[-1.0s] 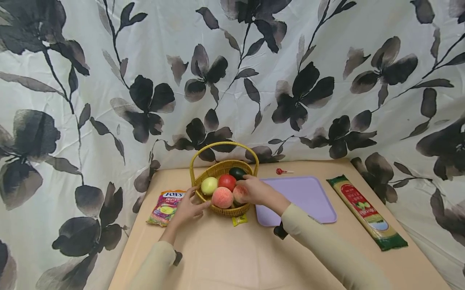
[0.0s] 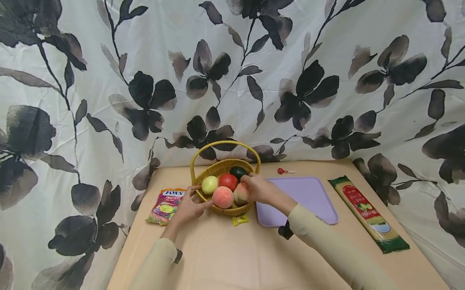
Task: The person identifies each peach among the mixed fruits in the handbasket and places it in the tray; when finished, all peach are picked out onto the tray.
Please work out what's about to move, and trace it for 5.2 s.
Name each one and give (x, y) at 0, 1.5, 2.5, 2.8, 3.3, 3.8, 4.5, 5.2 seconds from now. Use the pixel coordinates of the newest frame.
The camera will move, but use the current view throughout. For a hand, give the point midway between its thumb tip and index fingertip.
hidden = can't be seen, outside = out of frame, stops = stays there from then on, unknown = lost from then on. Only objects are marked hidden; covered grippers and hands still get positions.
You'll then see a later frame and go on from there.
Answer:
pink and cream peach: (243, 191) (265, 214) stops
rosy pink peach: (223, 197) (223, 197) (223, 197) (223, 197) (222, 196) (219, 196) (249, 182) (289, 205)
right hand: (243, 192) (263, 216) (263, 216) (255, 200) (220, 193) (215, 198) (245, 184) (286, 207)

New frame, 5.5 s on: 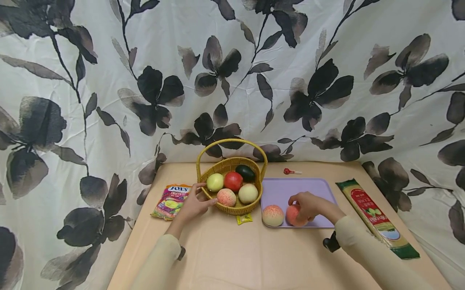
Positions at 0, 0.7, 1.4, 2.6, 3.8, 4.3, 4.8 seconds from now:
speckled red and cream peach: (226, 198) (226, 198) (226, 198) (225, 198) (225, 197) (241, 187) (287, 187)
right hand: (293, 216) (291, 216) (288, 211) (219, 197) (220, 200) (236, 190) (284, 189)

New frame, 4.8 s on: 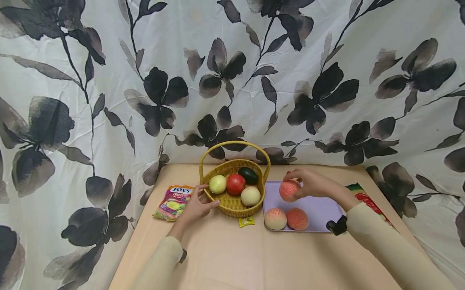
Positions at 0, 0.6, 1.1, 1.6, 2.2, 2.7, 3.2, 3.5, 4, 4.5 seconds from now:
speckled red and cream peach: (290, 190) (320, 211) (319, 218) stops
right hand: (287, 193) (317, 211) (318, 217) (319, 221) (316, 221) (317, 221) (315, 222) (314, 221) (308, 206) (257, 188)

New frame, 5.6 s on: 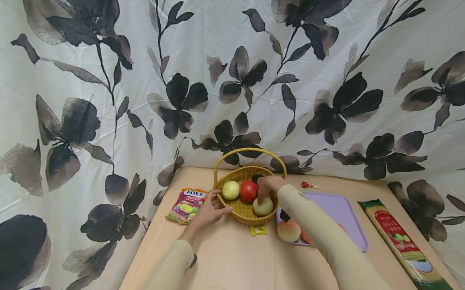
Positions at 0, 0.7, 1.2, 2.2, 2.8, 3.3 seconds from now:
pale cream peach: (263, 205) (261, 208) (260, 208) (323, 206) (360, 228) (361, 236)
right hand: (261, 201) (256, 207) (254, 208) (320, 211) (357, 230) (357, 238)

